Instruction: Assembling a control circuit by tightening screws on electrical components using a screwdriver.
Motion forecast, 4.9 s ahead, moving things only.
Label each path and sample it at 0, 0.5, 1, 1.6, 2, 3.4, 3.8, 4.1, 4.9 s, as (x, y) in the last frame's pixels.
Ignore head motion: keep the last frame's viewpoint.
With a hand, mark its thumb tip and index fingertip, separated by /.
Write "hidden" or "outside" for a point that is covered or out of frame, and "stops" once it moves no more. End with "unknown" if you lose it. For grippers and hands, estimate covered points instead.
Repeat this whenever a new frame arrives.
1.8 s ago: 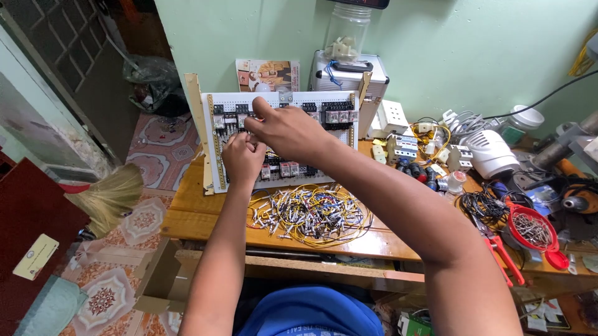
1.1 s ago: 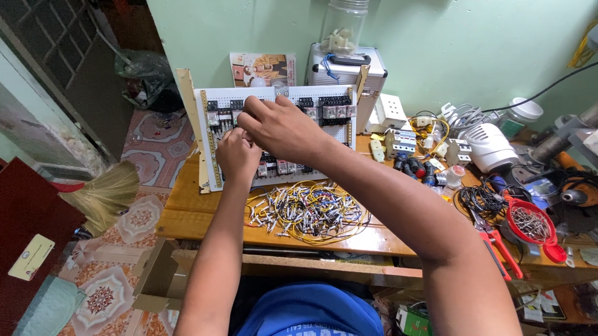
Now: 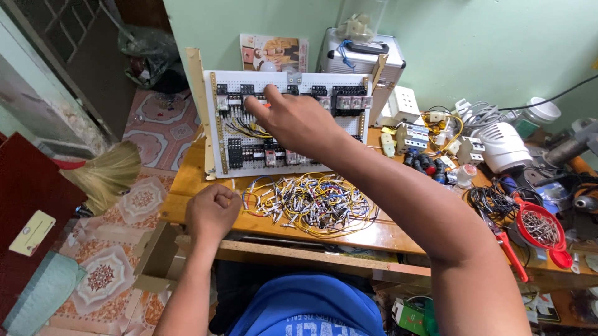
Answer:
blue and orange screwdriver: (266, 105) hidden hidden hidden hidden (268, 118) (270, 115) (270, 114) (262, 110)
short yellow wire with white ends: (234, 187) (243, 197) hidden hidden hidden hidden hidden hidden hidden
left hand: (238, 200)/(233, 204) (238, 192)/(228, 199) (255, 132)/(249, 129) (262, 131)/(258, 139) (263, 130)/(258, 136) (261, 135)/(258, 141) stops
right hand: (261, 118)/(254, 103) (259, 127)/(259, 110) (263, 118)/(259, 108) (262, 120)/(266, 111) (263, 121)/(266, 113) (260, 117)/(265, 109) (262, 115)/(268, 105) stops

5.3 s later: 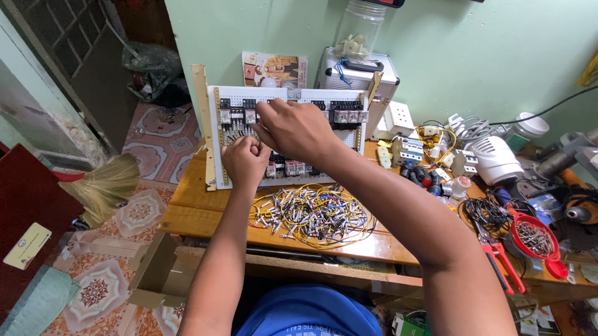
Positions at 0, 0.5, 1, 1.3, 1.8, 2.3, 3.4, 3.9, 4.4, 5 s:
short yellow wire with white ends: hidden hidden (252, 147) (239, 172) (233, 202) (236, 204) hidden hidden hidden hidden
left hand: (263, 146)/(258, 150) (263, 145)/(258, 150) (255, 152)/(255, 158) (237, 182)/(239, 186) (233, 215)/(230, 221) (237, 215)/(229, 227) (246, 143)/(245, 144) (244, 143)/(243, 145) (244, 144)/(242, 147) (241, 144)/(240, 150)
right hand: (256, 124)/(265, 117) (264, 126)/(255, 122) (267, 125)/(260, 118) (266, 124)/(255, 114) (264, 132)/(254, 120) (263, 129)/(256, 119) (260, 129)/(263, 121) (254, 128)/(254, 119) (249, 136)/(240, 131) (238, 142)/(229, 128)

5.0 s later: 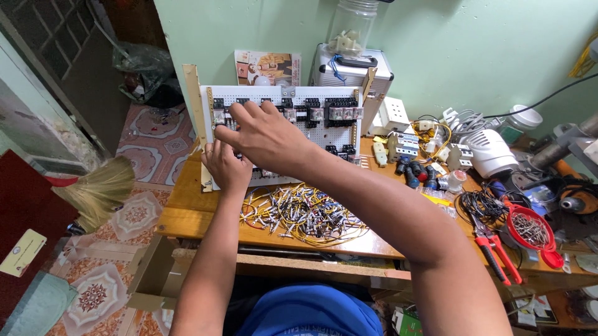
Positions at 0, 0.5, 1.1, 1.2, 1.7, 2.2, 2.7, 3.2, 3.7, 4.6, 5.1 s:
short yellow wire with white ends: hidden hidden hidden hidden (217, 176) (218, 200) (219, 208) (219, 208) (219, 208) hidden hidden
left hand: (237, 145)/(236, 151) (240, 147)/(238, 152) (242, 147)/(237, 152) (240, 144)/(238, 154) (216, 178)/(217, 179) (218, 209)/(216, 210) (224, 324)/(291, 253) unknown
right hand: (234, 144)/(224, 129) (233, 133)/(220, 117) (230, 138)/(218, 126) (227, 143)/(219, 129) (242, 133)/(228, 129) (254, 140)/(231, 132) (241, 130)/(246, 128) (250, 137)/(235, 131) (246, 139)/(236, 127) (231, 139)/(242, 128) (238, 134)/(234, 128)

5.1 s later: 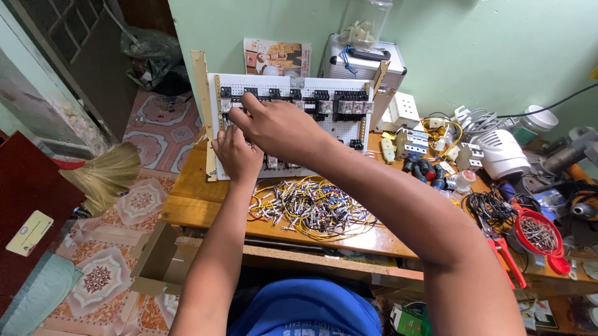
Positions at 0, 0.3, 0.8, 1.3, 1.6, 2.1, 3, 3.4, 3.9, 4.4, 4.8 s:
left hand: (246, 131)/(247, 135) (249, 130)/(248, 132) (249, 127)/(249, 128) (247, 132)/(248, 133) (247, 131)/(249, 134) (253, 132)/(254, 139) (249, 201)/(244, 210) (252, 172)/(249, 176) (253, 133)/(250, 138) (252, 132)/(251, 131) (253, 132)/(249, 131)
right hand: (248, 123)/(244, 117) (246, 119)/(242, 121) (251, 117)/(255, 111) (245, 126)/(248, 118) (241, 120)/(238, 112) (245, 130)/(237, 119) (246, 122)/(238, 113) (250, 126)/(247, 113) (260, 116)/(246, 110) (252, 115)/(255, 105) (250, 121)/(253, 114)

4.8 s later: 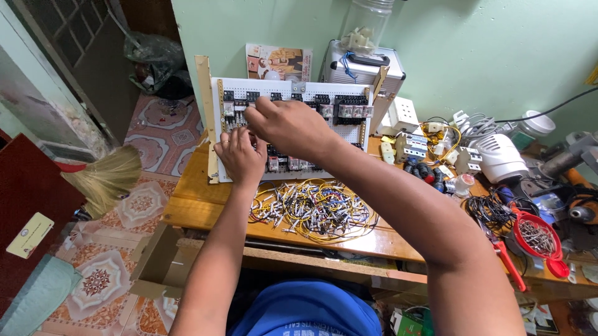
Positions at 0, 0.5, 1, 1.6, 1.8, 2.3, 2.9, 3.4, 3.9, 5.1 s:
left hand: (255, 135)/(251, 134) (250, 137)/(252, 138) (253, 135)/(252, 134) (260, 138)/(256, 141) (254, 136)/(255, 136) (262, 141)/(258, 138) (253, 134)/(255, 141) (254, 134)/(254, 145) (257, 140)/(254, 134) (255, 142)/(253, 146)
right hand: (253, 124)/(255, 117) (248, 127)/(244, 121) (247, 142)/(237, 128) (252, 128)/(254, 112) (254, 125)/(246, 112) (266, 131)/(252, 117) (252, 129)/(245, 117) (260, 126)/(239, 115) (256, 129)/(257, 124) (245, 131)/(254, 116)

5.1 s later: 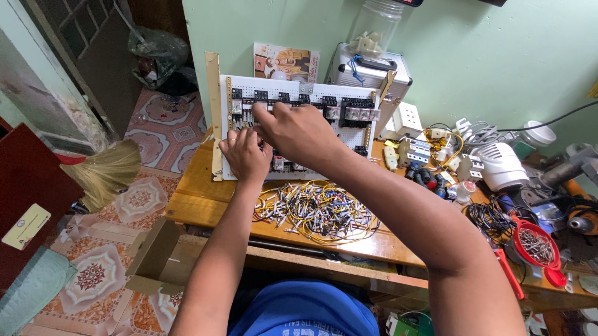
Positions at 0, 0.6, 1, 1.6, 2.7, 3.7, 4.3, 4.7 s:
left hand: (261, 140)/(259, 145) (262, 137)/(260, 144) (261, 138)/(260, 132) (262, 138)/(263, 139) (265, 138)/(258, 135) (263, 136)/(262, 130) (266, 135)/(262, 132) (263, 135)/(264, 136)
right hand: (255, 129)/(264, 115) (270, 128)/(256, 124) (265, 127)/(264, 112) (260, 136)/(256, 119) (275, 125)/(262, 113) (269, 127)/(261, 113) (270, 117)/(267, 117) (264, 127)/(264, 119)

